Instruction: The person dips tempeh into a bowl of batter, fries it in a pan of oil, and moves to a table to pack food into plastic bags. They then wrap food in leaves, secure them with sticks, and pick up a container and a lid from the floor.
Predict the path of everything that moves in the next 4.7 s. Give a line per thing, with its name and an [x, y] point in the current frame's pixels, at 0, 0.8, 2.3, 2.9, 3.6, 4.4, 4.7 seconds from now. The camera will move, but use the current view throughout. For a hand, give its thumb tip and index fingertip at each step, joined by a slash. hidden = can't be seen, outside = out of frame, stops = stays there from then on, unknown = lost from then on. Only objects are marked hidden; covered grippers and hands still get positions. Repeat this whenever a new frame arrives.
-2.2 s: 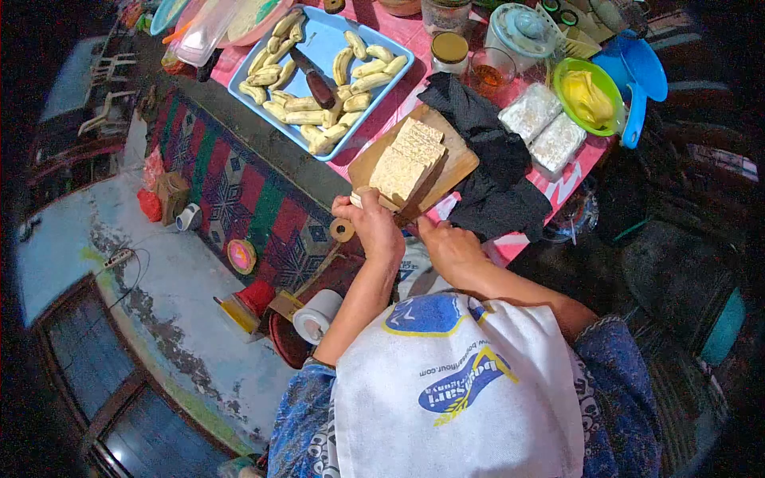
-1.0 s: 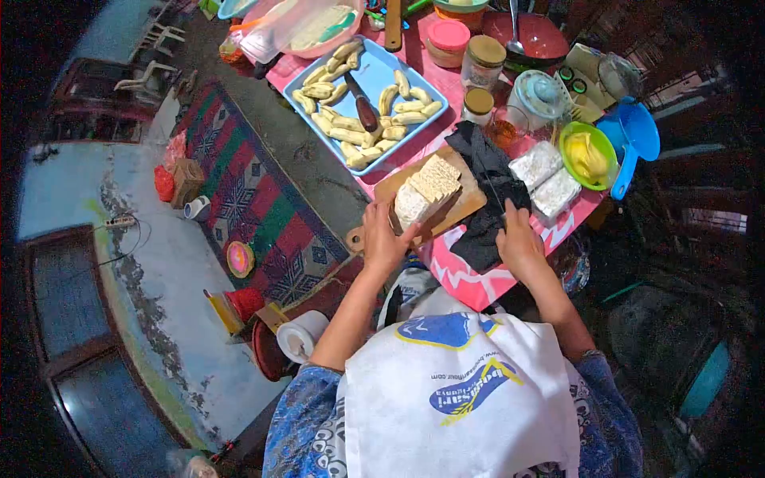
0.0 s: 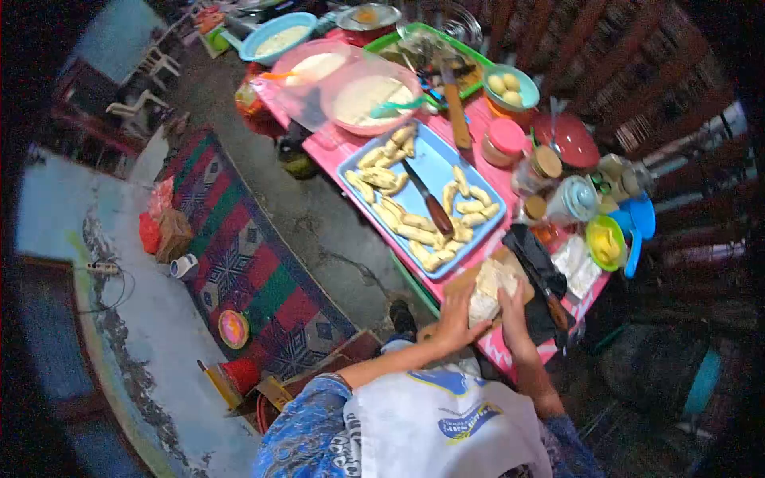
teal plastic spoon: [387, 110] [387, 110] [387, 110] [387, 110] [387, 107] [426, 149] [430, 152]
stack of sliced tempeh: [491, 290] [478, 254] [284, 26] [273, 31] [280, 32] stops
clear plastic lid: [331, 86] [331, 86] [275, 39] stops
left hand: [488, 318]/[472, 278] [342, 206]/[330, 196] [254, 55]/[259, 54] [253, 59]/[248, 68] [244, 55]/[244, 60] [355, 108]/[359, 100] [337, 85]/[344, 72]
right hand: [499, 286]/[513, 271] [491, 245]/[484, 227] [277, 15]/[292, 11] [263, 25]/[275, 22] [333, 76]/[340, 75] [397, 122]/[419, 124] [408, 127]/[411, 126]

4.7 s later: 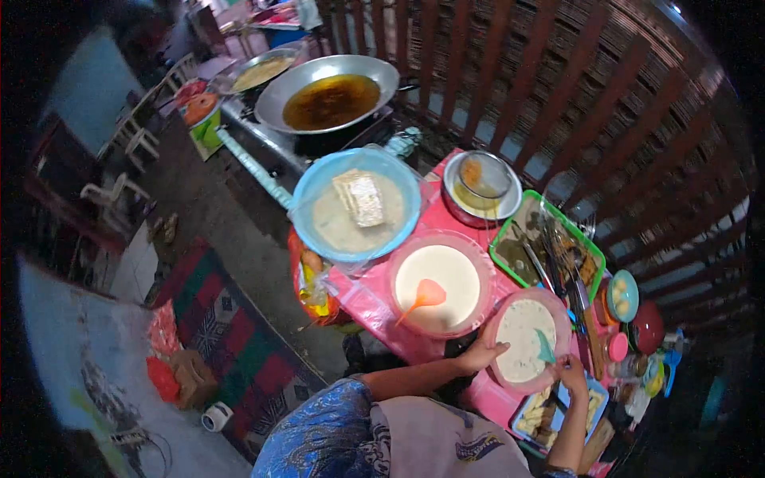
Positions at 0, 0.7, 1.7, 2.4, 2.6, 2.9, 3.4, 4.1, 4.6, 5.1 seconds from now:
pink bowl of scallion batter: [527, 339] [423, 324] [173, 256] [190, 226] [188, 209] [199, 198] [203, 195] [245, 227] stops
teal plastic spoon: [545, 350] [508, 333] [215, 261] [229, 243] [222, 230] [235, 220] [248, 188] [277, 249] [279, 250] [285, 254]
tempeh slice: hidden hidden hidden hidden hidden hidden hidden [347, 184] [377, 198] [362, 201]
left hand: [507, 340]/[500, 308] [374, 335]/[377, 271] [159, 293]/[159, 281] [168, 261]/[170, 263] [165, 235]/[166, 232] [175, 219]/[182, 200] [179, 214]/[190, 190] [206, 246]/[209, 229] [209, 251]/[212, 231] [213, 248]/[219, 223]
right hand: [556, 361]/[559, 360] [521, 373]/[525, 362] [271, 173]/[282, 168] [268, 175]/[277, 174] [170, 193]/[178, 193] [194, 211]/[199, 200] [204, 177]/[207, 175] [345, 195]/[357, 189] [372, 209]/[394, 205] [361, 198]/[371, 195]

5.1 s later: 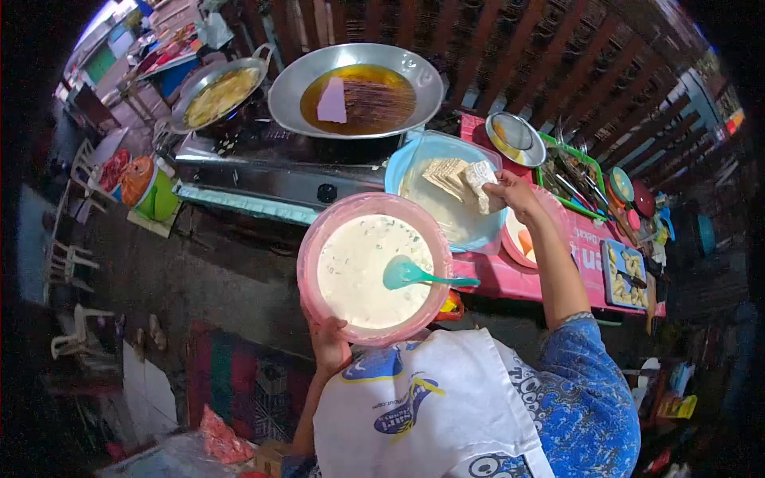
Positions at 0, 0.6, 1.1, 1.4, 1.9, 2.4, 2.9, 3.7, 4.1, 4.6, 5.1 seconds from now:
pink bowl of scallion batter: [374, 269] [355, 271] [342, 278] [343, 285] [332, 285] [327, 280] [333, 278] [328, 263] [282, 177] [247, 196] [254, 207]
teal plastic spoon: [406, 274] [393, 272] [378, 252] [353, 282] [331, 282] [374, 266] [344, 268] [347, 245] [329, 111] [367, 98] [334, 83]
tempeh slice: [482, 184] [348, 283] [339, 284] [339, 294] [320, 289] [333, 294] [328, 281] [321, 256] [301, 123] [352, 104] [277, 89]
left hand: [343, 320]/[317, 286] [335, 322]/[304, 281] [326, 328]/[293, 287] [327, 333]/[294, 294] [317, 336]/[283, 297] [314, 334]/[277, 297] [321, 332]/[284, 291] [309, 319]/[274, 276] [244, 238]/[222, 201] [210, 257]/[203, 235] [217, 266]/[210, 248]
right hand: [484, 182]/[486, 177] [415, 271]/[413, 259] [407, 244]/[403, 234] [371, 276]/[372, 269] [374, 267]/[354, 259] [407, 259]/[401, 247] [360, 268]/[356, 262] [365, 245]/[357, 237] [344, 107]/[343, 113] [377, 99]/[382, 98] [358, 81]/[357, 73]

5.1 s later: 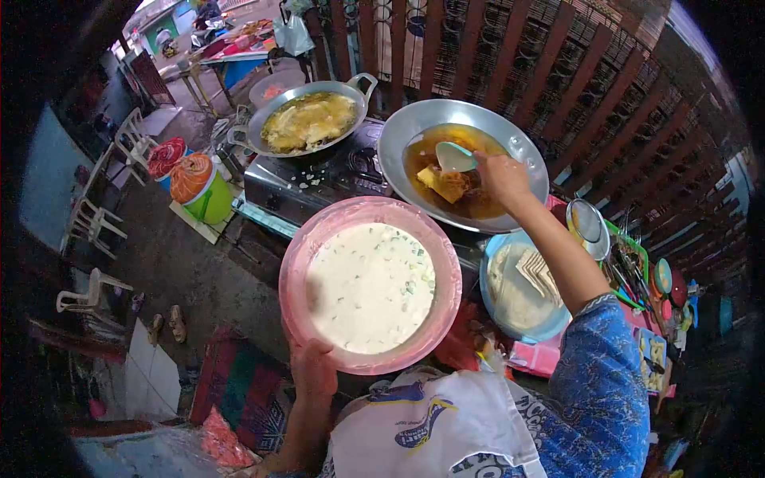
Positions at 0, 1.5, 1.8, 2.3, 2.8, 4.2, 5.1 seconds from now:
pink bowl of scallion batter: [369, 286] [379, 290] [371, 288] [355, 284] [351, 286] [346, 279] [343, 283]
teal plastic spoon: [457, 158] [408, 293] [414, 292] [401, 268] [366, 283] [368, 271] [352, 271]
tempeh slice: hidden [518, 231] [402, 287] [369, 305] [363, 299] [374, 285] [362, 282]
left hand: [323, 341]/[310, 315] [332, 334]/[316, 289] [330, 334]/[315, 285] [321, 332]/[300, 285] [323, 330]/[299, 284] [314, 332]/[291, 284] [310, 336]/[287, 284]
right hand: [483, 165]/[482, 154] [516, 225]/[527, 216] [403, 255]/[413, 243] [443, 268]/[433, 255] [391, 282]/[389, 276] [392, 267]/[394, 261] [384, 268]/[387, 264]

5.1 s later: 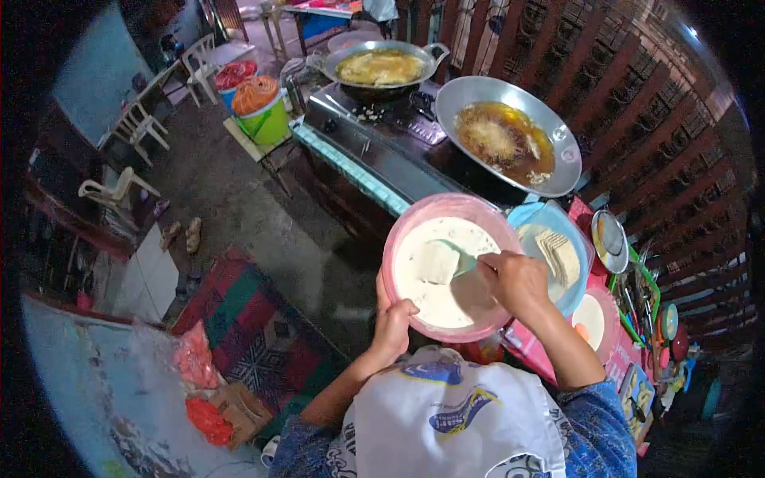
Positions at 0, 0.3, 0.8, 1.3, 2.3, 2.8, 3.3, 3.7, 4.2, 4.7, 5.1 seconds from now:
pink bowl of scallion batter: [452, 268] [449, 268] [442, 255] [429, 188] [422, 229] [440, 273] [442, 292] stops
teal plastic spoon: [459, 259] [452, 257] [459, 244] [529, 156] [525, 159] [463, 282] [465, 298] stops
tempeh slice: [438, 262] [434, 261] [420, 247] [492, 148] [500, 157] stops
tempeh slice: hidden hidden hidden hidden hidden hidden [560, 257] [564, 268] [559, 280] [545, 317] [559, 303]
left hand: [415, 306]/[397, 255] [412, 307]/[391, 256] [398, 294]/[382, 243] [371, 223]/[361, 188] [365, 258]/[366, 224] [385, 303]/[374, 269] [391, 326]/[387, 294] stops
right hand: [488, 265]/[488, 261] [478, 262]/[480, 258] [489, 255]/[488, 249] [558, 168]/[551, 169] [563, 178]/[560, 178] [573, 263]/[580, 251] [559, 275]/[573, 256] [563, 273]/[576, 260] [559, 287]/[567, 267] [547, 318]/[551, 306] [557, 311]/[554, 305]

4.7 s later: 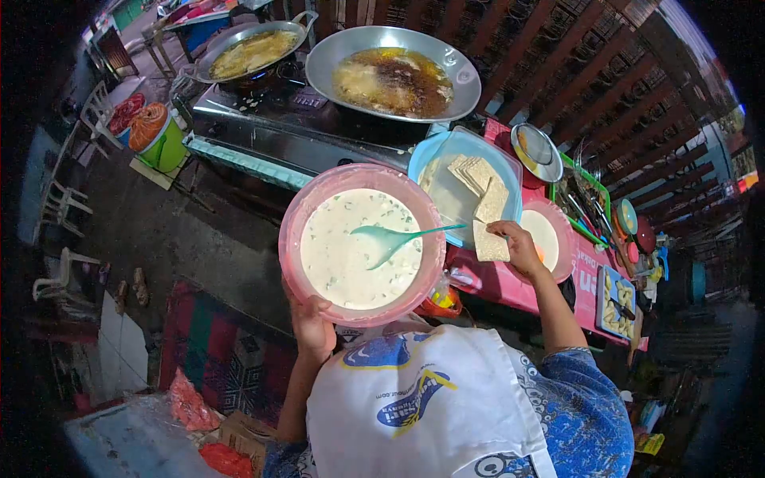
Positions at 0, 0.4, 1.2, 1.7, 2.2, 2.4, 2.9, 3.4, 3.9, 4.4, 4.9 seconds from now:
pink bowl of scallion batter: [362, 245] [362, 244] [343, 247] [330, 246] [324, 245] [321, 244] [315, 248] [314, 245] [311, 239] [310, 190] [297, 162]
teal plastic spoon: [387, 241] [387, 242] [378, 239] [348, 235] [314, 234] [336, 220] [354, 230] [334, 227] [320, 219] [357, 155] [425, 53]
tempeh slice: [490, 241] [500, 222] [326, 258] [322, 255] [290, 250] [300, 264] [309, 258] [305, 255] [295, 247] [315, 173] [399, 51]
left hand: [321, 300]/[305, 269] [324, 302]/[309, 267] [317, 301]/[289, 252] [310, 300]/[277, 254] [302, 300]/[269, 257] [298, 303]/[264, 258] [294, 306]/[260, 260] [293, 304]/[260, 260] [290, 296]/[257, 253] [265, 255]/[244, 210] [245, 221]/[241, 193]
right hand: [493, 242]/[492, 227] [501, 231]/[496, 226] [419, 239]/[407, 224] [380, 235]/[375, 221] [377, 226]/[353, 215] [397, 219]/[380, 200] [395, 223]/[394, 210] [367, 227]/[366, 214] [349, 225]/[350, 213] [392, 159]/[389, 153] [446, 60]/[448, 61]

